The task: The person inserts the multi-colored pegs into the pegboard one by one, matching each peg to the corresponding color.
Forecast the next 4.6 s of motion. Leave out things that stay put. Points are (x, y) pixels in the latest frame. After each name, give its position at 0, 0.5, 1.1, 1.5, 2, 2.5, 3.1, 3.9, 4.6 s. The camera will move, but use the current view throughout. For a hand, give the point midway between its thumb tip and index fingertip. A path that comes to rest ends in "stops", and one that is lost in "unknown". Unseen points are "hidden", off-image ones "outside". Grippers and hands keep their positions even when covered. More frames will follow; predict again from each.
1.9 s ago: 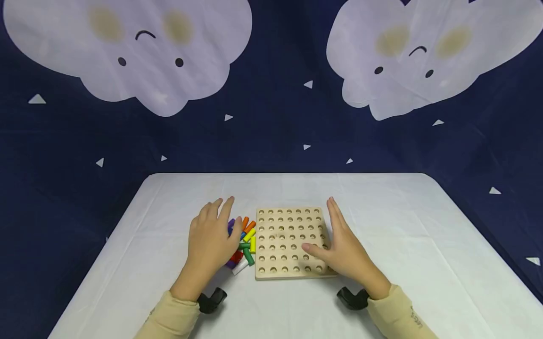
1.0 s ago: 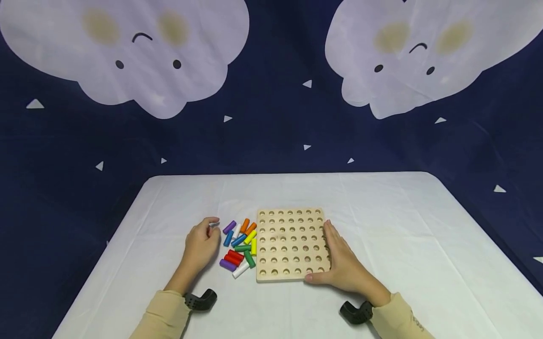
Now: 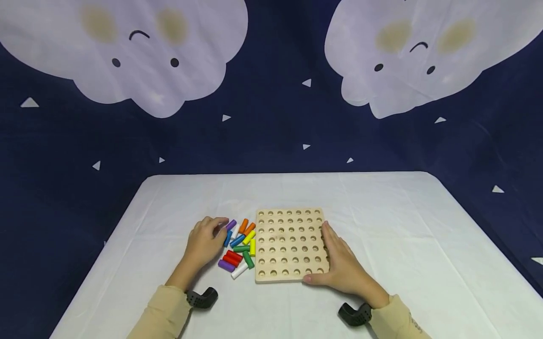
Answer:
purple peg: (230, 225) (232, 224) (231, 223) (225, 213) (257, 207) (269, 206) stops
left hand: (227, 225) (234, 224) (232, 226) (231, 213) (259, 207) (272, 206) (273, 208) (231, 211) (226, 269)

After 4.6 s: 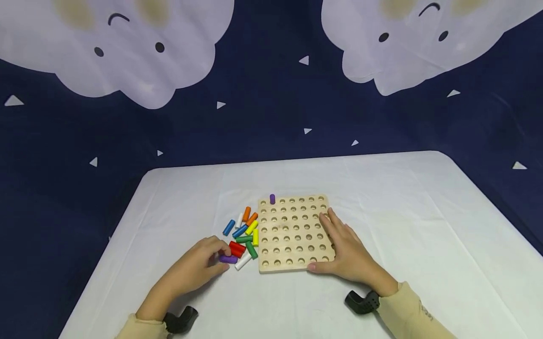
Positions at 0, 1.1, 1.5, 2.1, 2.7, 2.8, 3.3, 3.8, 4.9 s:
purple peg: (228, 259) (247, 199) (259, 195) (261, 197) stops
orange peg: (246, 214) hidden hidden hidden hidden hidden (248, 211) (247, 209) (267, 206)
left hand: (231, 264) (251, 199) (262, 195) (266, 197) (260, 196) (254, 196) (251, 211) (251, 209) (272, 208)

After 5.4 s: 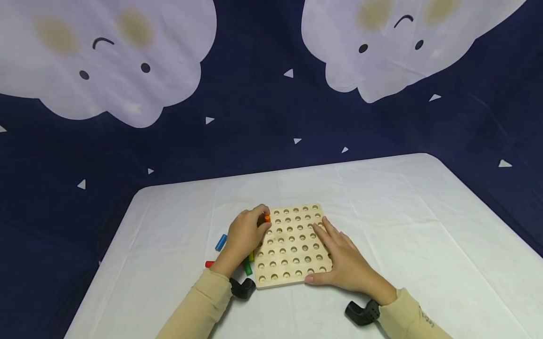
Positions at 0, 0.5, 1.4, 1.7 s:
left hand: (271, 219) (258, 223) (252, 232) (252, 231)

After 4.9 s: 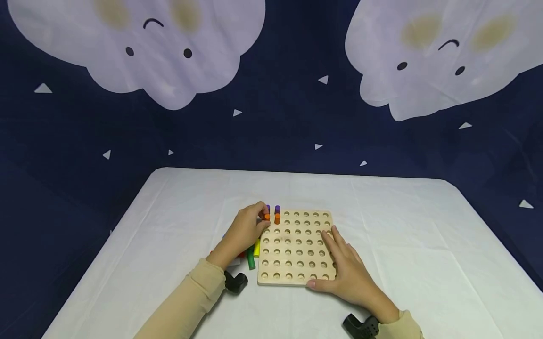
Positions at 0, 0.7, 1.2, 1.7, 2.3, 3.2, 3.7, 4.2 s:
blue peg: (227, 233) (227, 233) (230, 229) (230, 225) (251, 217) (270, 219) (275, 222) (277, 224)
left hand: (271, 219) (232, 211) (234, 229) (235, 225) (254, 217) (274, 223) (279, 223) (281, 228)

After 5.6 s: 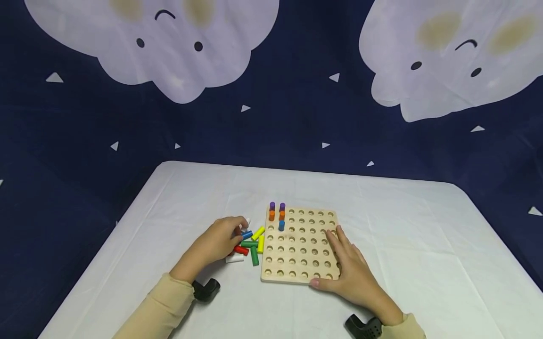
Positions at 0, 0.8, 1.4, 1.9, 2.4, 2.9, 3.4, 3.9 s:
blue peg: (246, 235) (245, 231) (253, 218) (266, 215) (271, 219) (273, 222) stops
left hand: (247, 235) (248, 234) (255, 220) (268, 217) (275, 221) (277, 225) (275, 228) (263, 221)

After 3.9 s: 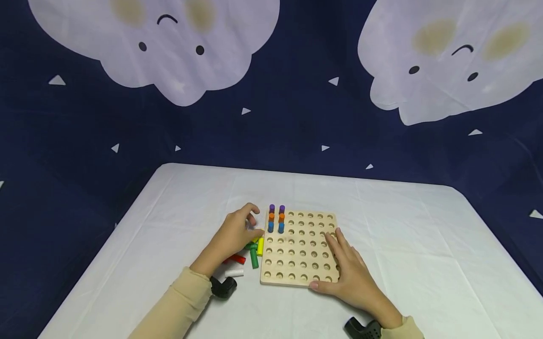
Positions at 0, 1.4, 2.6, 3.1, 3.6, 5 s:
white peg: hidden (245, 223) (267, 218) (270, 220) (280, 231) (282, 238)
left hand: (263, 223) (250, 224) (271, 219) (275, 221) (284, 234) (257, 237)

